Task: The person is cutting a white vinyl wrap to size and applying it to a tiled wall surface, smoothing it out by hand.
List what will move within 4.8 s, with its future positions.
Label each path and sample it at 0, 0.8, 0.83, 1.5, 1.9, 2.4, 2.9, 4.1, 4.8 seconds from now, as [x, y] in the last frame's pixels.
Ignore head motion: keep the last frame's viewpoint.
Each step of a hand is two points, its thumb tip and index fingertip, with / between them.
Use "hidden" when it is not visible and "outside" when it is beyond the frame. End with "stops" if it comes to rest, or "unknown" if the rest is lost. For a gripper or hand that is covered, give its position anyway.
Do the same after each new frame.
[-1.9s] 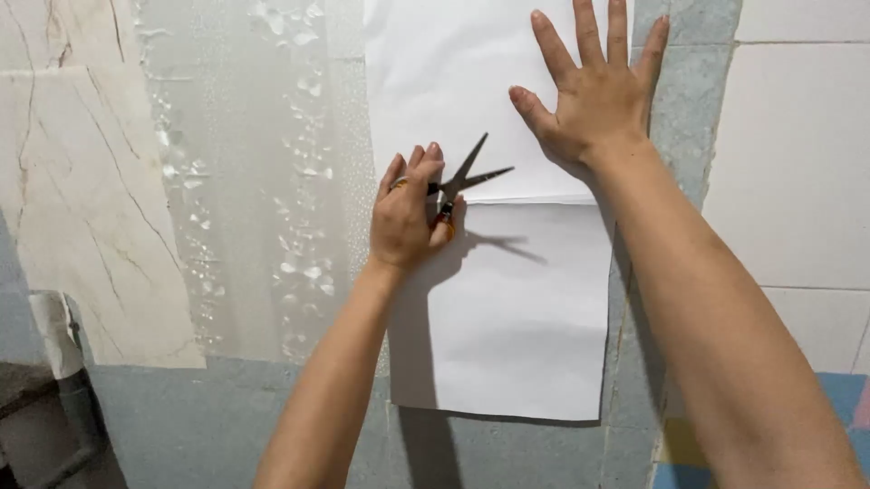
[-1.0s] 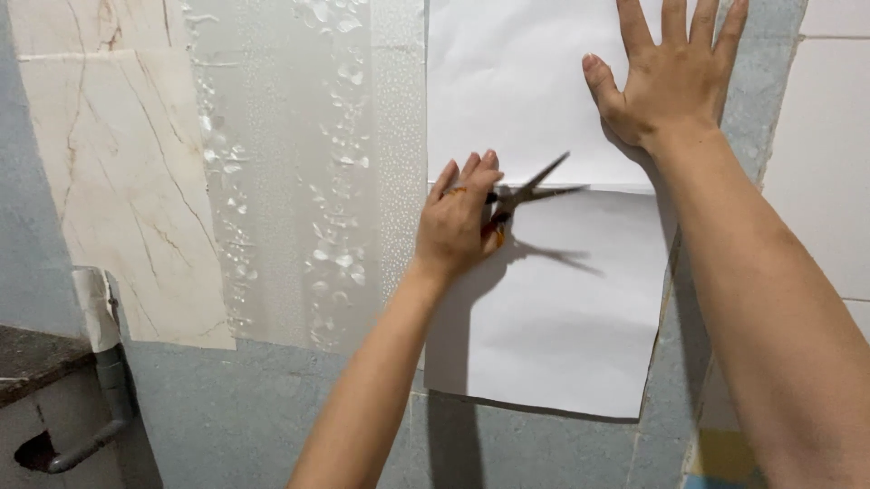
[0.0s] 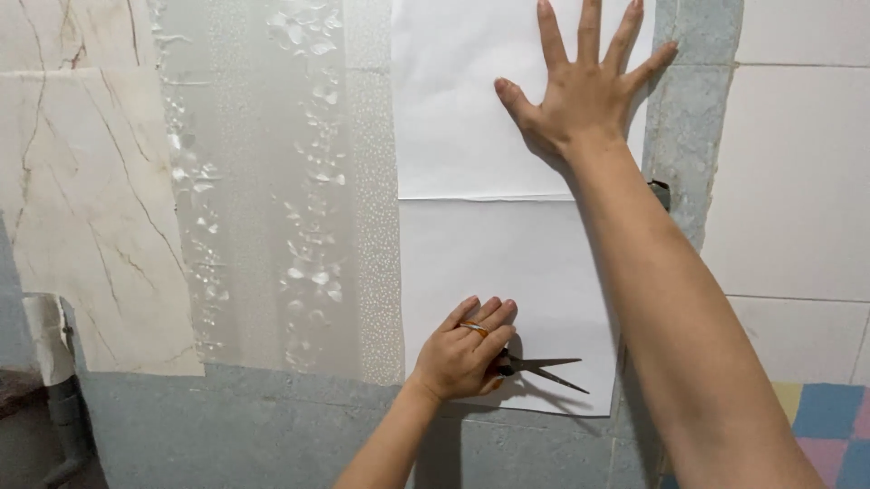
orange-handled scissors: [517, 364] [513, 385] [514, 386] [512, 400] [512, 402] [482, 370] [451, 166] [473, 222] hidden
white vinyl sheet with green-printed backing: [514, 170] [528, 180] [529, 181] [529, 170] [529, 164] [526, 165] [524, 169] [520, 223] [506, 225]
left hand: [505, 359]/[511, 327] [497, 377]/[508, 349] [497, 376]/[507, 348] [496, 384]/[506, 360] [496, 390]/[505, 365] [500, 361]/[497, 324] [443, 195]/[415, 172] [479, 223]/[466, 195] [455, 184]/[457, 172]
right hand: [504, 78]/[548, 4] [464, 203]/[454, 125] [464, 206]/[452, 122] [465, 201]/[444, 97] [459, 194]/[443, 101] [455, 197]/[441, 101] [464, 178]/[480, 135] [500, 270]/[490, 202] [514, 280]/[509, 201]

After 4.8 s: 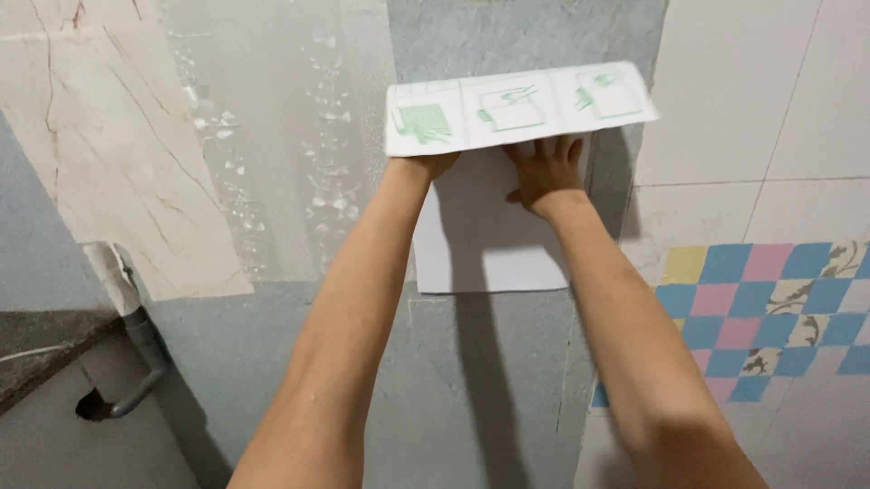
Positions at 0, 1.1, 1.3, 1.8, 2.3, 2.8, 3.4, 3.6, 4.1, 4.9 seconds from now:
orange-handled scissors: hidden [500, 63] [499, 62] [497, 58] [495, 69] [484, 61] [481, 52] [475, 42] [554, 25] [452, 84]
white vinyl sheet with green-printed backing: [500, 156] [506, 117] [506, 117] [504, 115] [505, 122] [496, 125] [487, 129] [486, 125] [483, 112] [493, 131]
left hand: [456, 125]/[455, 113] [461, 64]/[487, 13] [461, 66]/[485, 12] [456, 58]/[484, 6] [455, 66]/[482, 19] [446, 59]/[447, 57] [446, 46]/[454, 31] [442, 38]/[448, 14] [514, 66]/outside [462, 104]/[440, 96]
right hand: [510, 202]/[501, 135] [530, 222]/[505, 135] [530, 222]/[505, 132] [528, 221]/[509, 136] [528, 227]/[508, 149] [522, 217]/[526, 131] [509, 240]/[505, 147] [530, 216]/[506, 151] [526, 247]/[509, 149] [520, 249]/[505, 142]

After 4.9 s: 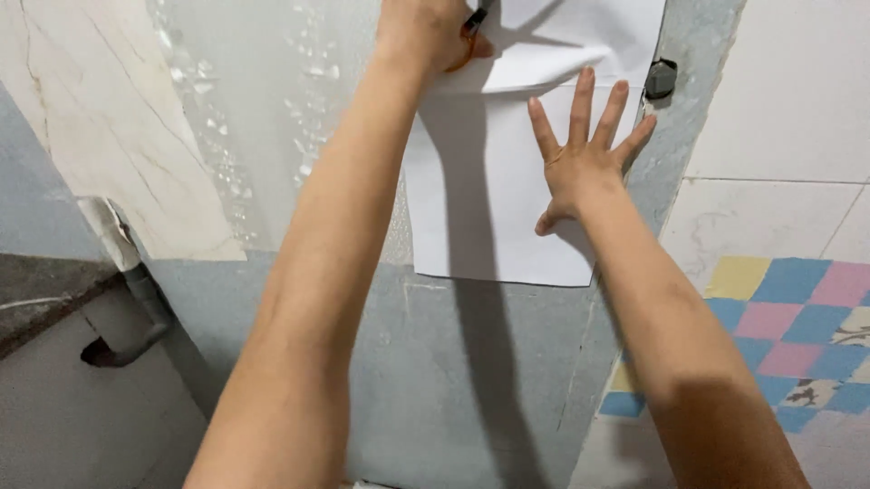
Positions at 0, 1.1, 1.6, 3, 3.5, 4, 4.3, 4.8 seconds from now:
orange-handled scissors: [477, 16] [403, 40] [405, 35] [400, 38] outside outside outside [352, 300]
white vinyl sheet with green-printed backing: [523, 82] [517, 87] [521, 85] [512, 85] [526, 89] [497, 101] [462, 143] [483, 147]
left hand: [488, 44]/[461, 32] [429, 86]/[375, 9] [415, 88]/[373, 3] [417, 85]/[376, 9] outside outside [264, 61]/[252, 14] [372, 323]/[362, 320]
right hand: [541, 229]/[537, 96] [538, 228]/[534, 100] [539, 231]/[531, 99] [548, 182]/[586, 98] [564, 176]/[598, 100] [522, 207]/[509, 167] [450, 273]/[474, 209] [412, 147]/[480, 71]

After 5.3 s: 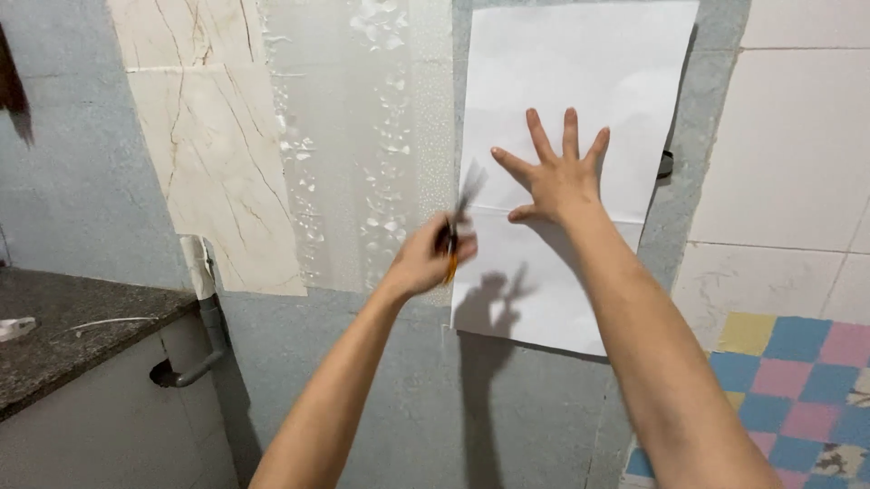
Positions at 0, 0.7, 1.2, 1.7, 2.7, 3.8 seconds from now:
orange-handled scissors: [454, 224] [497, 231] [491, 245] [527, 52] [525, 69] [531, 75]
white vinyl sheet with green-printed backing: [565, 177] [543, 145] [548, 151] [547, 156] [549, 163] [554, 166]
left hand: [477, 253]/[468, 231] [509, 234]/[484, 218] [501, 245]/[480, 229] [524, 88]/[510, 35] [533, 92]/[508, 63] [545, 88]/[522, 77]
right hand: [511, 215]/[498, 148] [492, 186]/[499, 113] [505, 180]/[500, 114] [503, 183]/[527, 127] [508, 241]/[503, 194] [502, 283]/[505, 212]

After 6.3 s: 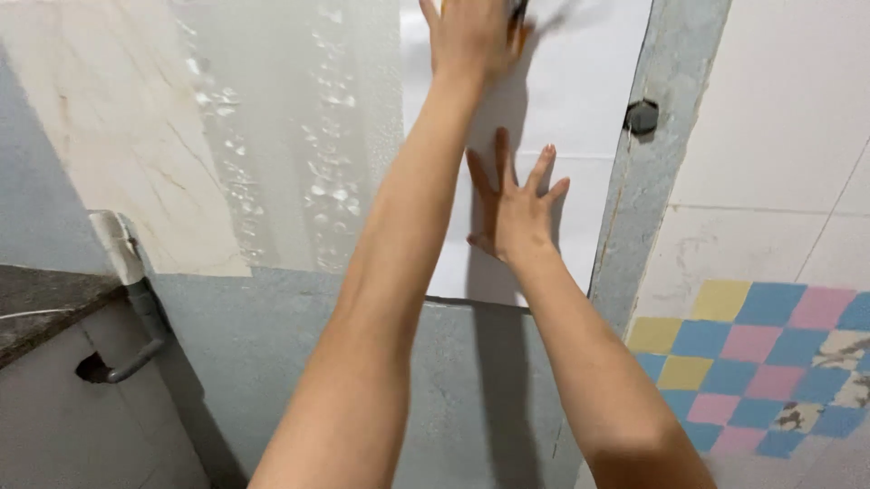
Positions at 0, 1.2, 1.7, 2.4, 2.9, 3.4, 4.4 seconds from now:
orange-handled scissors: [521, 9] hidden hidden outside stops
white vinyl sheet with green-printed backing: [517, 122] [508, 132] [511, 198] [513, 249] [382, 422] [410, 474] outside
right hand: [478, 237]/[476, 157] [504, 213]/[478, 166] [498, 208]/[482, 157] [515, 261]/[510, 240] [430, 360]/[466, 368] [525, 404]/[538, 395] outside

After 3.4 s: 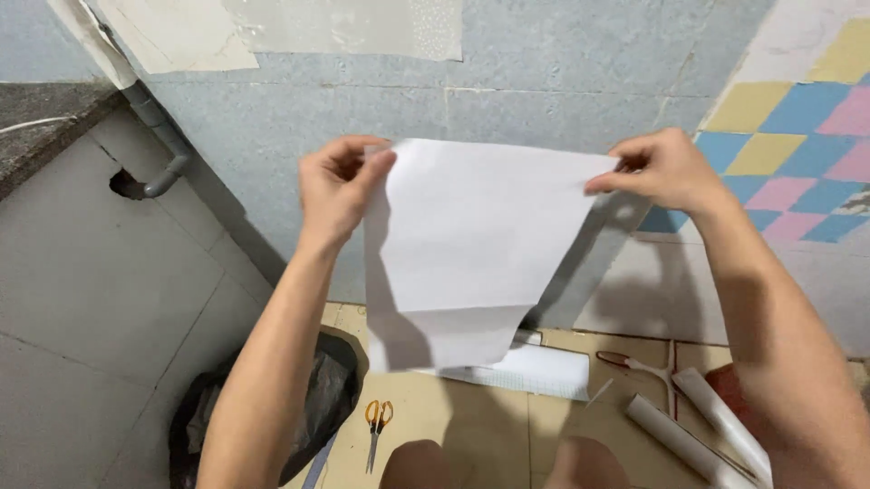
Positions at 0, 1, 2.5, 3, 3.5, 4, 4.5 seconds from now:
orange-handled scissors: [375, 432] [375, 432] [380, 435] [395, 432] [407, 445] [409, 393] hidden
white vinyl sheet with green-printed backing: [469, 251] [521, 349] [534, 309] [520, 288] [520, 272] [616, 155] [582, 169]
left hand: [396, 157]/[391, 143] [518, 229]/[510, 234] [393, 436]/[390, 427] [398, 447]/[400, 433] [392, 454]/[392, 455] [392, 397]/[400, 385] [398, 200]/[444, 154]
right hand: [591, 189]/[607, 179] [518, 299]/[517, 278] [574, 251]/[590, 252] [569, 235]/[589, 245] [583, 223]/[586, 236] [801, 61]/[777, 70] outside

